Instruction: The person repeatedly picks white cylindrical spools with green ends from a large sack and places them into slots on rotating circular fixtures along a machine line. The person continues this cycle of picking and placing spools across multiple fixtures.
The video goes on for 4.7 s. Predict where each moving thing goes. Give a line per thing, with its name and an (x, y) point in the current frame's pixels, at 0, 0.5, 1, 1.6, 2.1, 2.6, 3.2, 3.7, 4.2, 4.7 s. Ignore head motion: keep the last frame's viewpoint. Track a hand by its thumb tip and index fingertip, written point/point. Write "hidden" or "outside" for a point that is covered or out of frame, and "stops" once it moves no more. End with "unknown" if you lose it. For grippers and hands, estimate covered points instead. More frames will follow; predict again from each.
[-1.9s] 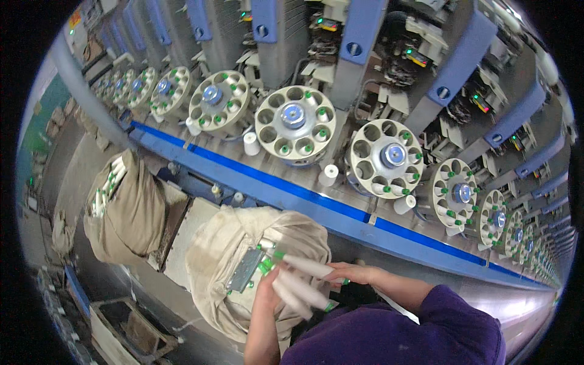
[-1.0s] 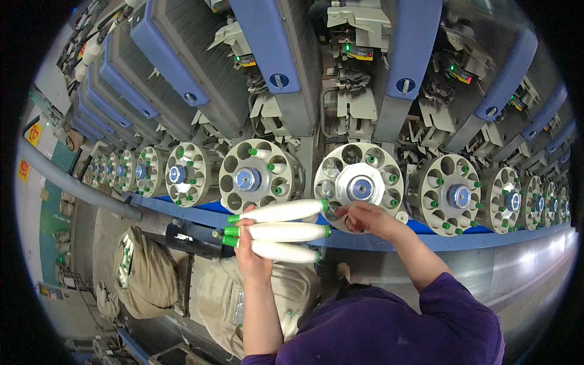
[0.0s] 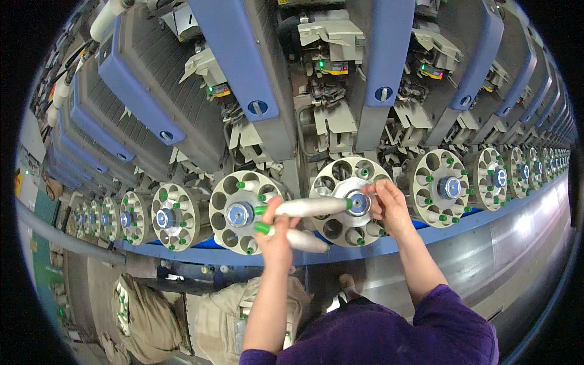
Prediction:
bunch of white spools with green ends: (306, 222) (283, 229) (308, 211) (286, 251) (306, 231) (322, 200) (325, 200) (324, 187) stops
left hand: (286, 216)/(279, 199) (260, 224)/(252, 206) (300, 212)/(289, 184) (247, 238)/(237, 229) (267, 218)/(269, 212) (323, 196)/(315, 189) (334, 229)/(326, 228) (300, 248)/(289, 241) (308, 286)/(306, 283) (286, 303)/(275, 300)
right hand: (373, 189)/(367, 193) (390, 187)/(388, 190) (370, 197)/(363, 199) (389, 184)/(380, 193) (376, 210)/(374, 215) (373, 199)/(372, 196) (330, 212)/(332, 220) (374, 209)/(375, 208) (333, 218)/(338, 207) (373, 196)/(375, 192)

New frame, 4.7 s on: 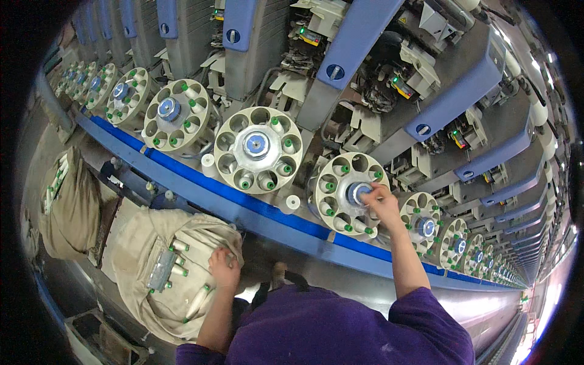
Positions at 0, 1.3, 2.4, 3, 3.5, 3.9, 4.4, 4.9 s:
bunch of white spools with green ends: hidden hidden (149, 269) (157, 140) (180, 113) (166, 110) (157, 118) (175, 119)
left hand: (236, 260)/(227, 252) (198, 320)/(203, 321) (134, 248)/(143, 244) (128, 127)/(140, 122) (156, 99)/(167, 98) (138, 97)/(150, 96) (131, 103)/(144, 102) (158, 101)/(169, 102)
right hand: (373, 197)/(375, 196) (194, 270)/(192, 266) (157, 273)/(164, 270) (280, 158)/(282, 171) (237, 115)/(236, 113) (237, 121)/(228, 125) (276, 140)/(267, 142) (235, 138)/(231, 147)

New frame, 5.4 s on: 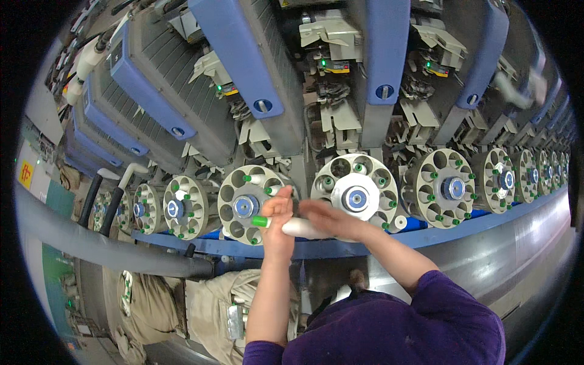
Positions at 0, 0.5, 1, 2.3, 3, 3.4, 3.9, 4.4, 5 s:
bunch of white spools with green ends: (299, 228) (293, 244) (308, 232) hidden hidden hidden hidden hidden hidden
bunch of white spools with green ends: hidden hidden hidden hidden hidden hidden hidden (252, 328) (191, 264)
cream cloth sack with metal plate: (239, 315) (239, 315) (239, 315) (228, 337) (223, 317) stops
left hand: (287, 216)/(282, 200) (253, 229)/(253, 222) (282, 221)/(284, 220) (166, 353)/(173, 353) (254, 346)/(255, 344) (253, 328)/(255, 331) (239, 330)/(237, 333) (216, 328)/(222, 321) (154, 274)/(157, 265)
right hand: (315, 214)/(311, 216) (387, 165)/(383, 176) (379, 207)/(377, 214) (277, 331)/(269, 321) (255, 317)/(249, 312) (254, 308)/(254, 301) (282, 302)/(279, 286) (247, 299)/(250, 306) (242, 225)/(244, 236)

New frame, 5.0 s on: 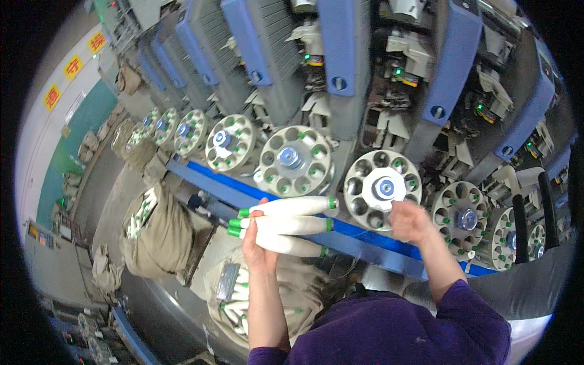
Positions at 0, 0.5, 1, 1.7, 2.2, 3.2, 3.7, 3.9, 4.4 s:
bunch of white spools with green ends: (287, 225) (312, 193) (345, 186) (373, 205) hidden hidden hidden hidden hidden
bunch of white spools with green ends: hidden hidden hidden hidden hidden (246, 301) (232, 218) (231, 191) (240, 167)
left hand: (250, 222)/(260, 212) (287, 183)/(296, 172) (350, 183)/(346, 175) (311, 237)/(303, 226) (220, 300)/(221, 302) (262, 296)/(262, 291) (201, 197)/(209, 199) (196, 181)/(206, 178) (205, 159)/(215, 155)
right hand: (398, 205)/(398, 216) (366, 225)/(356, 226) (415, 190)/(408, 200) (405, 190)/(407, 188) (276, 270)/(277, 267) (277, 265)/(274, 253) (278, 234)/(277, 245) (355, 174)/(348, 182) (330, 149)/(326, 149)

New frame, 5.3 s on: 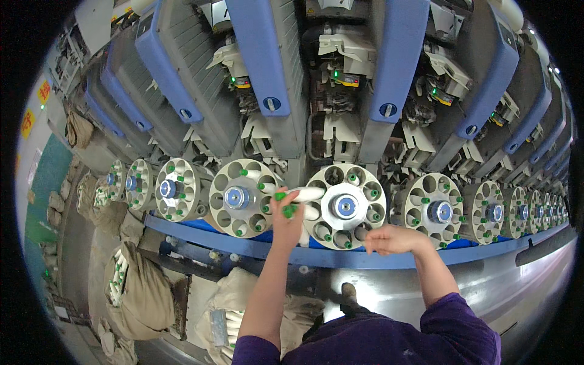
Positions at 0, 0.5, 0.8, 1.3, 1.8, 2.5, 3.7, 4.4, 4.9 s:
bunch of white spools with green ends: (302, 208) (294, 279) (301, 298) (296, 227) (296, 230) (320, 281) hidden hidden hidden
bunch of white spools with green ends: hidden hidden hidden hidden hidden hidden (256, 344) (193, 272) (194, 238)
left hand: (301, 208)/(297, 195) (284, 252)/(280, 246) (291, 269)/(288, 265) (291, 204)/(284, 198) (251, 213)/(257, 209) (307, 250)/(307, 249) (236, 342)/(243, 340) (158, 275)/(166, 266) (158, 247)/(167, 236)
right hand: (368, 246)/(372, 251) (405, 187)/(407, 192) (345, 203)/(345, 193) (297, 211)/(286, 198) (381, 164)/(385, 175) (354, 204)/(355, 194) (265, 326)/(267, 317) (294, 195)/(296, 212) (244, 220)/(242, 223)

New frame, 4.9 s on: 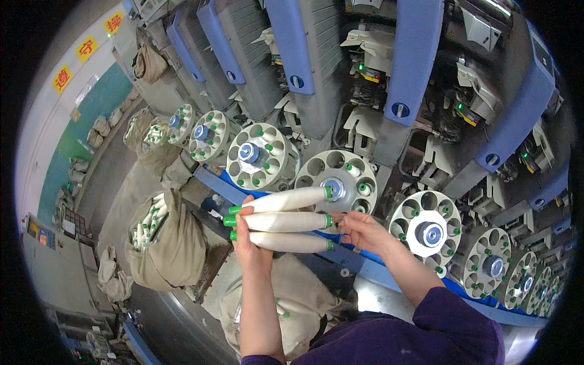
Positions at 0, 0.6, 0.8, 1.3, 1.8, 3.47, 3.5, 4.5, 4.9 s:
bunch of white spools with green ends: (285, 222) (281, 186) (292, 178) (265, 210) (277, 225) hidden hidden hidden hidden
bunch of white spools with green ends: hidden hidden hidden hidden hidden (273, 303) (273, 304) (235, 313) (143, 280)
left hand: (237, 220)/(251, 210) (264, 174)/(269, 172) (284, 171)/(284, 162) (239, 182)/(235, 172) (227, 212)/(229, 207) outside outside (203, 324)/(204, 314) (139, 265)/(145, 260)
right hand: (341, 218)/(337, 219) (361, 185)/(363, 190) (360, 178)/(362, 182) (295, 220)/(299, 222) (374, 173)/(363, 185) (274, 324)/(276, 300) (276, 326)/(278, 302) (229, 337)/(241, 328) (158, 294)/(173, 281)

